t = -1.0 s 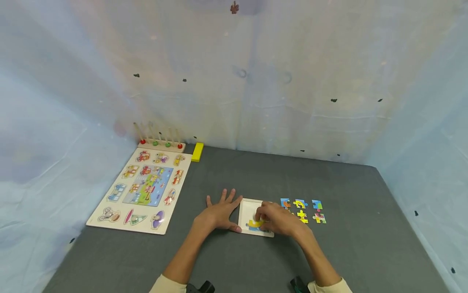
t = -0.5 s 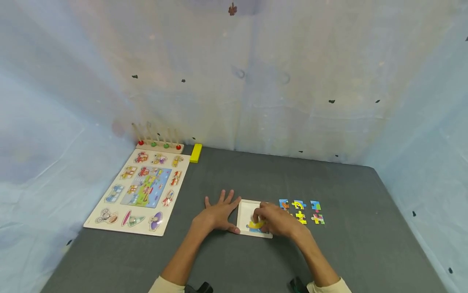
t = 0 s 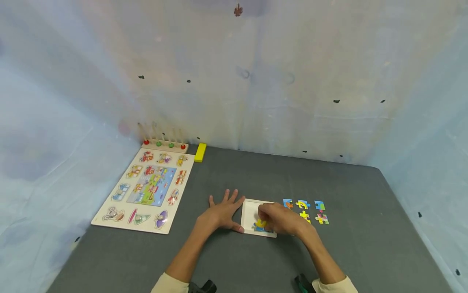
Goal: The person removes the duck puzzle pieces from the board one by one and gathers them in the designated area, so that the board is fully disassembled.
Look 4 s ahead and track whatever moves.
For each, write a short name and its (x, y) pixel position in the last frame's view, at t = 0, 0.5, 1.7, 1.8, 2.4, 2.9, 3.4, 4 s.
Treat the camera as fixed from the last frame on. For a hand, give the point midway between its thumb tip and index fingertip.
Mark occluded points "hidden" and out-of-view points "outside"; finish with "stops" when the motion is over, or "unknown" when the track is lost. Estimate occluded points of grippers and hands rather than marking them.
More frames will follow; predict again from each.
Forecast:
yellow and blue jigsaw edge piece: (260, 225) (265, 217) (307, 234) stops
blue, green and yellow jigsaw corner piece: (268, 229) (268, 229) (268, 229) (268, 229) (268, 229) (268, 227) (268, 226) (305, 217)
right hand: (261, 227) (267, 220) (307, 230) (307, 230) (284, 221) (266, 229) (268, 226) (303, 217)

